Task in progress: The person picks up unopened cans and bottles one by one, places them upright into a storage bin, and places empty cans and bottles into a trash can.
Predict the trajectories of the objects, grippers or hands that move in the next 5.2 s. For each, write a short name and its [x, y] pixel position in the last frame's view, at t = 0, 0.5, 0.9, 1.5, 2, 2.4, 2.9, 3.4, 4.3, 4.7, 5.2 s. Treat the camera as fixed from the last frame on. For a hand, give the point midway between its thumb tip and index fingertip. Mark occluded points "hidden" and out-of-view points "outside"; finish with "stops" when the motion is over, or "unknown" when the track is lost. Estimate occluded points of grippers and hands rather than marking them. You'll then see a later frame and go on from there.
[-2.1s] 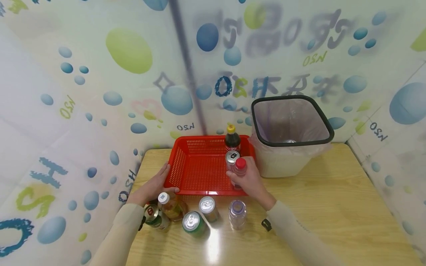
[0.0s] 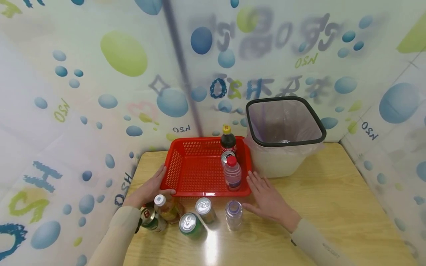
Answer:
dark green can with gold top: [152, 219] [152, 219] [152, 219] [152, 219] [152, 219] [151, 219] [151, 218] [141, 222] [145, 174] [183, 151] [201, 143]
left hand: [167, 178] [161, 168] [145, 165] [125, 187] [134, 204] [142, 212] [147, 212] [139, 217] [147, 167] [183, 144] [199, 137]

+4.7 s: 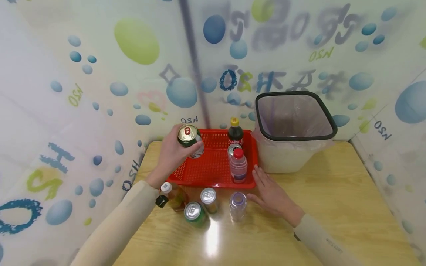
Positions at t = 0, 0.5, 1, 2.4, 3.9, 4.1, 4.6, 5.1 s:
dark green can with gold top: [191, 141] [209, 136] [215, 140] [221, 149] stops
left hand: [191, 135] [206, 129] [213, 136] [219, 144] [176, 129] [168, 131] [149, 153] [155, 171]

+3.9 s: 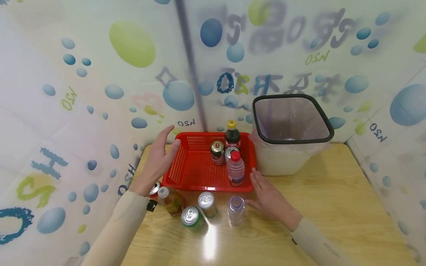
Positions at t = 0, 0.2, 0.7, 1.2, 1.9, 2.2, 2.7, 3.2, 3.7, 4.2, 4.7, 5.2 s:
amber tea bottle with white cap: [172, 202] [172, 202] [172, 202] [172, 202] [172, 202] [171, 200] [171, 199] [169, 198] [162, 194] [161, 183] [177, 162] [188, 148]
left hand: [173, 132] [165, 135] [146, 157] [151, 176] [162, 185] [166, 188] [170, 191] [167, 189] [162, 185] [161, 173] [176, 151] [186, 136]

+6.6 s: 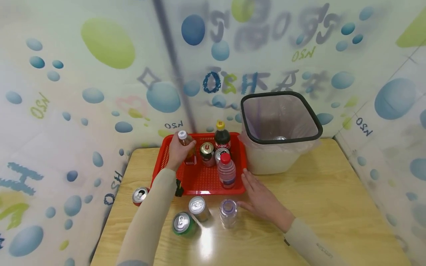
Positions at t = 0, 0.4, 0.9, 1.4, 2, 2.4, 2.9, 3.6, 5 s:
left hand: [187, 138] [189, 140] [189, 142] [188, 142] [175, 138] [169, 146] [167, 170] [169, 206] [187, 218]

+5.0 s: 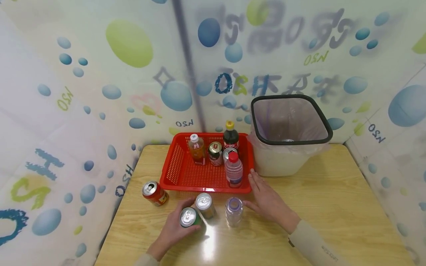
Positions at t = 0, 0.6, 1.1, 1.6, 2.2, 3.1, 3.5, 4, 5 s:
green soda can with silver top: [190, 219] [190, 217] [186, 212] [174, 202] [181, 170] [184, 161] [186, 162] stops
left hand: [193, 213] [193, 214] [188, 209] [174, 194] [180, 162] [183, 152] [184, 154] [187, 155] [179, 151]

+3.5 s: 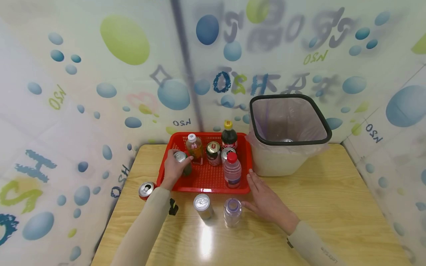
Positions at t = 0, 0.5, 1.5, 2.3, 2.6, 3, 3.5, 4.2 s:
left hand: [181, 154] [185, 155] [177, 151] [190, 177] [198, 188] [203, 193] [212, 200] [209, 204]

